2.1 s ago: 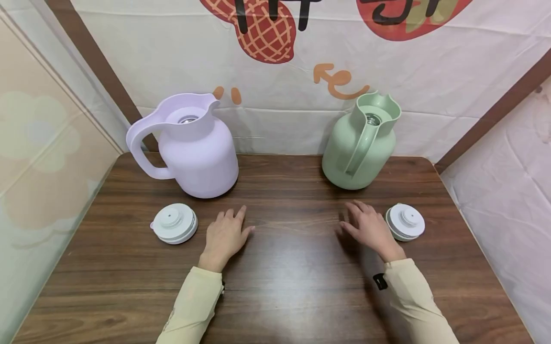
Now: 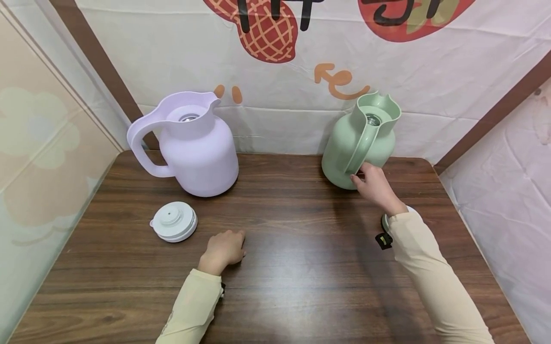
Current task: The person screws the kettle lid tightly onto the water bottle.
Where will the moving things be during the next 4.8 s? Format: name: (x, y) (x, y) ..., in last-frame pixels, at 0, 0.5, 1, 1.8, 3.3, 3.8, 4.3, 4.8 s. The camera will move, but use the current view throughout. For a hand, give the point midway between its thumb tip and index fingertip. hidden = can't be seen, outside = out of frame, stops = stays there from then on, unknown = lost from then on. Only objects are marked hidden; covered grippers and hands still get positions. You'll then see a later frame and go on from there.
green thermos kettle: (359, 147) (356, 147) (349, 149) (327, 158) (298, 171) stops
left hand: (233, 246) (233, 246) (233, 246) (232, 246) (231, 250) (244, 238) (261, 220) (275, 214)
right hand: (340, 173) (341, 174) (335, 178) (314, 190) (282, 214) (283, 214) (284, 215) (310, 221)

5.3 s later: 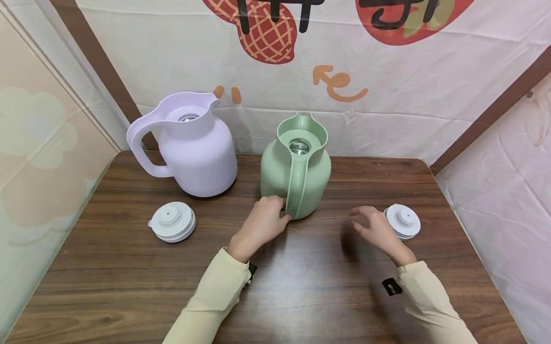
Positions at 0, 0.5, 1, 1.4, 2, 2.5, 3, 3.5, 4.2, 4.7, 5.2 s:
green and white kettle lid: (402, 222) (402, 222) (398, 222) (398, 222) (398, 222) (398, 223) (400, 226) (402, 222) (400, 210) (394, 193) (393, 180)
right hand: (340, 218) (370, 208) (380, 213) (382, 215) (382, 215) (382, 217) (384, 219) (386, 215) (386, 205) (383, 189) (383, 176)

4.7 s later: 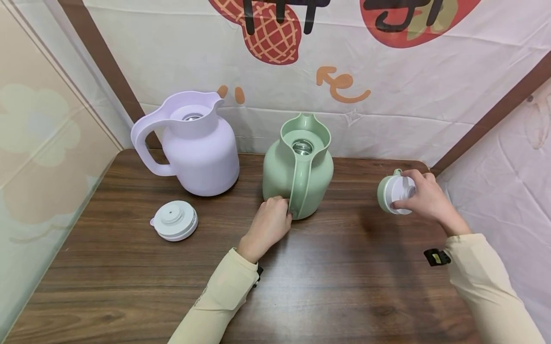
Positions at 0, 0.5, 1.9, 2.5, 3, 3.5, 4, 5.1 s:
green and white kettle lid: (397, 194) (396, 181) (384, 140) (373, 124) (362, 114) (349, 110) (337, 112) (312, 119)
right hand: (385, 190) (385, 177) (374, 135) (366, 120) (358, 111) (344, 109) (332, 111) (310, 119)

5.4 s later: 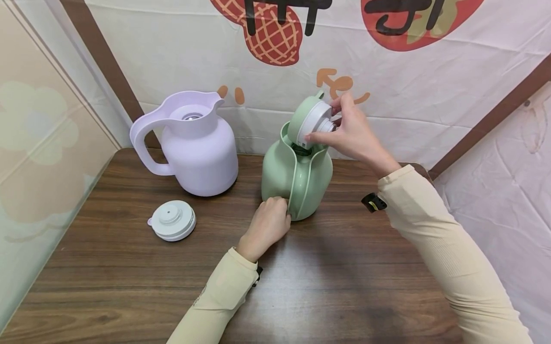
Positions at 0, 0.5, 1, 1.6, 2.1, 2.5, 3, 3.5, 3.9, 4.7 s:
right hand: (307, 123) (306, 130) (305, 133) (306, 136) (306, 135) (309, 133) (305, 121) (294, 122) (293, 125) (299, 129)

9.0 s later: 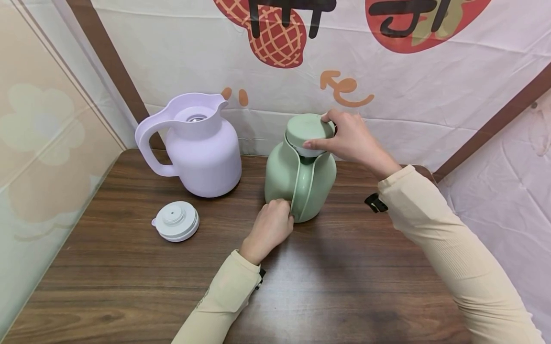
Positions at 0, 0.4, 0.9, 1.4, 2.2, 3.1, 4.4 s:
right hand: (303, 135) (303, 135) (303, 135) (304, 137) (306, 141) (310, 142) (317, 131)

